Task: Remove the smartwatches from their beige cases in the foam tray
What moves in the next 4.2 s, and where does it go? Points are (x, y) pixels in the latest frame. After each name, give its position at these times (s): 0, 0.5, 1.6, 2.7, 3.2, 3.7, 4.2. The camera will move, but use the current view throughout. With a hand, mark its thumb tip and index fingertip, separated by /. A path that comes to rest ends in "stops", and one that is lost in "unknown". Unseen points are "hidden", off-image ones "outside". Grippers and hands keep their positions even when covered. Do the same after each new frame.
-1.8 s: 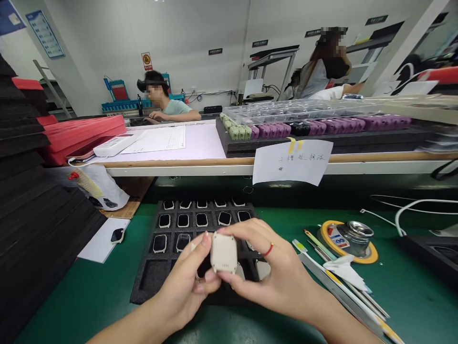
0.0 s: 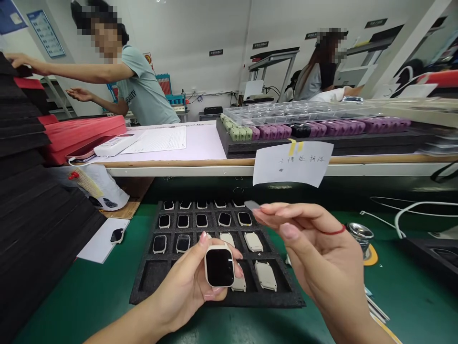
beige smartwatch: (220, 268) (219, 265) (208, 266) (151, 275) stops
beige smartwatch: (183, 243) (183, 243) hidden (182, 214) (182, 217) (216, 230) (218, 248)
beige smartwatch: (183, 221) (183, 221) (183, 221) (183, 221) (182, 223) (202, 229) (208, 248)
beige smartwatch: (159, 244) (159, 244) (159, 244) (157, 245) (166, 219) (165, 205) (200, 251)
beige smartwatch: (164, 221) (164, 221) (164, 221) (164, 221) (168, 223) (161, 208) (194, 251)
left hand: (209, 230)/(239, 257) (212, 229)/(234, 258) (200, 240)/(215, 244) (163, 242)/(160, 241) (171, 219)/(169, 213) (176, 205)/(172, 208) (206, 225)/(221, 237)
right hand: (281, 221)/(278, 219) (246, 286)/(220, 285) (214, 303)/(202, 242) (177, 220)/(177, 214) (177, 220)/(178, 214) (205, 236)/(204, 221) (209, 254)/(207, 233)

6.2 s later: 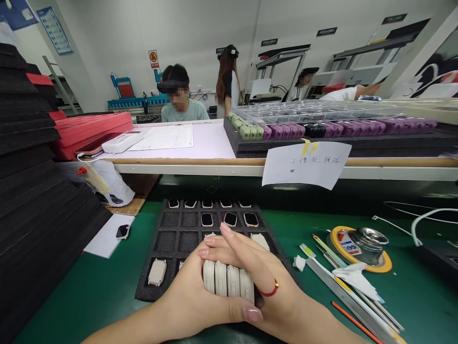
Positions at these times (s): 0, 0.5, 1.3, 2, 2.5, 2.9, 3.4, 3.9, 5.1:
beige smartwatch: (245, 284) (249, 287) (258, 279) (257, 276) (232, 279) (231, 280) (235, 284) hidden (235, 289)
beige smartwatch: (233, 281) (237, 285) (244, 275) (243, 274) (223, 277) (222, 278) (226, 280) hidden (227, 285)
beige smartwatch: (221, 279) (224, 287) (231, 272) (230, 271) (215, 275) (215, 277) (219, 279) hidden (219, 287)
beige smartwatch: (209, 277) (212, 290) (218, 269) (219, 270) (208, 275) (209, 277) (212, 280) (211, 284) (211, 289)
white cleaning cloth: (356, 278) (356, 278) (356, 278) (356, 278) (356, 278) (354, 272) (379, 232) hidden (324, 279)
left hand: (262, 318)/(243, 252) (253, 298)/(255, 266) (255, 292)/(247, 249) (259, 309)/(246, 253) (245, 293)/(221, 243) (240, 293)/(225, 263) (241, 304)/(227, 268) (236, 303)/(226, 273) (242, 314)/(224, 265)
right hand: (221, 296)/(222, 229) (251, 269)/(224, 209) (218, 290)/(231, 216) (219, 291)/(239, 205) (270, 289)/(265, 240) (351, 270)/(344, 275) (370, 222)/(378, 226) (218, 294)/(214, 302) (295, 270)/(299, 270)

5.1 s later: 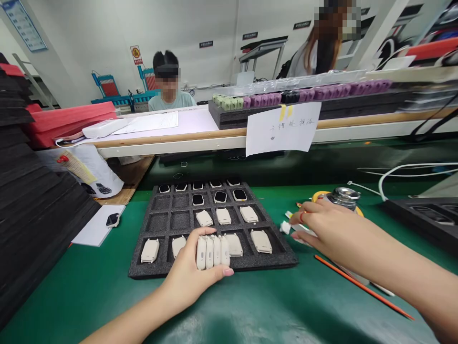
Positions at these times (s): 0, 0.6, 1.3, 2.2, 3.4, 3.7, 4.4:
beige smartwatch: (225, 251) (251, 240) (240, 243) (241, 248) (248, 240) (222, 234) (218, 237)
beige smartwatch: (217, 250) (239, 239) (229, 239) (230, 250) (236, 238) (210, 238) (202, 238)
beige smartwatch: (209, 252) (227, 239) (218, 237) (219, 254) (224, 237) (201, 235) (196, 235)
beige smartwatch: (201, 253) (215, 237) (208, 239) (208, 256) (212, 236) (192, 229) (189, 229)
white cleaning cloth: (304, 229) (323, 246) stops
left hand: (231, 270)/(214, 233) (222, 232)/(230, 212) (235, 240)/(229, 218) (247, 267)/(231, 222) (258, 284)/(211, 199) (213, 216)/(225, 220) (199, 216)/(228, 223)
right hand: (278, 224)/(283, 226) (214, 263)/(218, 184) (212, 253)/(214, 189) (255, 197)/(225, 178) (215, 255)/(225, 178) (221, 249)/(211, 219) (220, 259)/(218, 210)

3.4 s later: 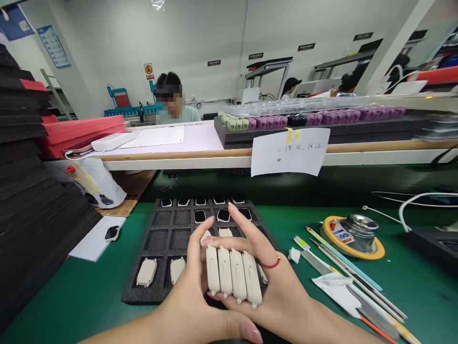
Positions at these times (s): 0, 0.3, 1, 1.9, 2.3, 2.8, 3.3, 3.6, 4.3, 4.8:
beige smartwatch: (252, 278) (223, 267) (219, 270) (220, 272) (227, 271) (226, 243) (227, 233) (222, 251) (224, 236) (224, 236)
beige smartwatch: (238, 274) (211, 269) (202, 272) (205, 273) (214, 268) (201, 247) (197, 241) (200, 240) (219, 274) (215, 275)
beige smartwatch: (225, 271) (201, 266) (195, 267) (196, 261) (204, 265) (193, 250) (188, 245) (189, 248) (204, 276) (199, 276)
beige smartwatch: (213, 269) (191, 258) (188, 259) (190, 260) (196, 259) (185, 247) (179, 242) (180, 245) (197, 278) (192, 278)
left hand: (263, 337)/(213, 223) (214, 245)/(227, 248) (199, 245)/(230, 255) (199, 257)/(220, 253) (210, 247)/(225, 253) (205, 233)/(205, 233) (198, 226)/(198, 227) (192, 224)/(201, 225) (210, 241)/(227, 261) (206, 240)/(223, 258)
right hand: (215, 291)/(228, 207) (222, 284)/(213, 250) (221, 301)/(220, 243) unknown

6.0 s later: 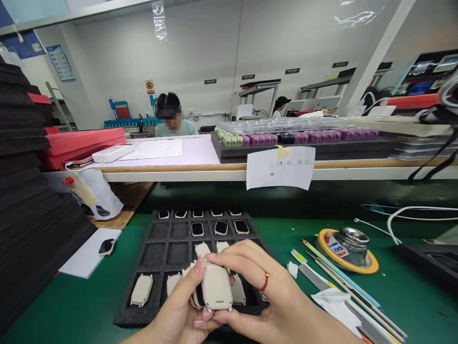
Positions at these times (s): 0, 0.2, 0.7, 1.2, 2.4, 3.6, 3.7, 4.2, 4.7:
beige smartwatch: (217, 285) (231, 258) (222, 252) stops
beige smartwatch: (200, 290) (202, 281) (205, 272) (214, 288) (208, 290) (223, 258) (221, 252) stops
beige smartwatch: (191, 284) (186, 274) (191, 279) (200, 297) (196, 300) (190, 271) (198, 278) (216, 288) (215, 292)
left hand: (206, 257)/(222, 273) (207, 253)/(211, 261) (196, 241)/(217, 259) (207, 252)/(224, 279) (205, 252)/(225, 284) (190, 235)/(203, 265) (198, 239)/(213, 276) (205, 247)/(229, 276) (204, 248)/(234, 282)
right hand: (218, 310)/(209, 260) (227, 271)/(223, 239) (226, 258)/(220, 238) (228, 281)/(231, 291) (237, 329)/(212, 322) (224, 265)/(221, 245) (225, 261)/(221, 240) (228, 277)/(232, 286) (248, 260)/(247, 260)

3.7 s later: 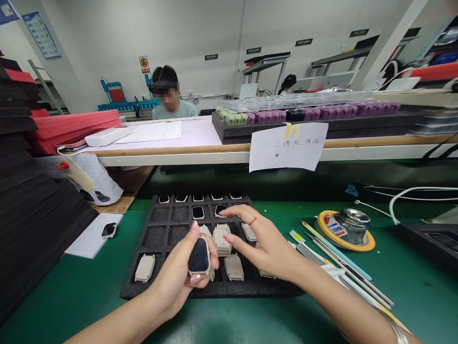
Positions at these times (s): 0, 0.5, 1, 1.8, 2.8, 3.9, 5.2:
beige smartwatch: (223, 247) (223, 247) (223, 247) hidden (219, 249) (176, 237) (176, 237)
beige smartwatch: (223, 243) (223, 243) (223, 243) hidden (219, 245) (152, 239) hidden
beige smartwatch: (222, 235) (222, 235) (222, 235) (222, 235) (220, 241) (155, 219) (159, 215)
beige smartwatch: (198, 257) (216, 266) (215, 270) (217, 270) (220, 236) (155, 213) hidden
beige smartwatch: (221, 211) (221, 211) (221, 211) (221, 211) (221, 211) (221, 211) (235, 198)
left hand: (198, 221)/(213, 255) (205, 228)/(229, 255) (204, 229)/(234, 260) (207, 234)/(223, 262) (247, 341)/(244, 339) (246, 331)/(224, 317) (199, 211)/(196, 206)
right hand: (225, 241)/(221, 221) (229, 256)/(232, 264) (250, 239)/(249, 239) (212, 295)/(207, 251) (223, 256)/(209, 235) (147, 221)/(150, 213) (232, 202)/(231, 199)

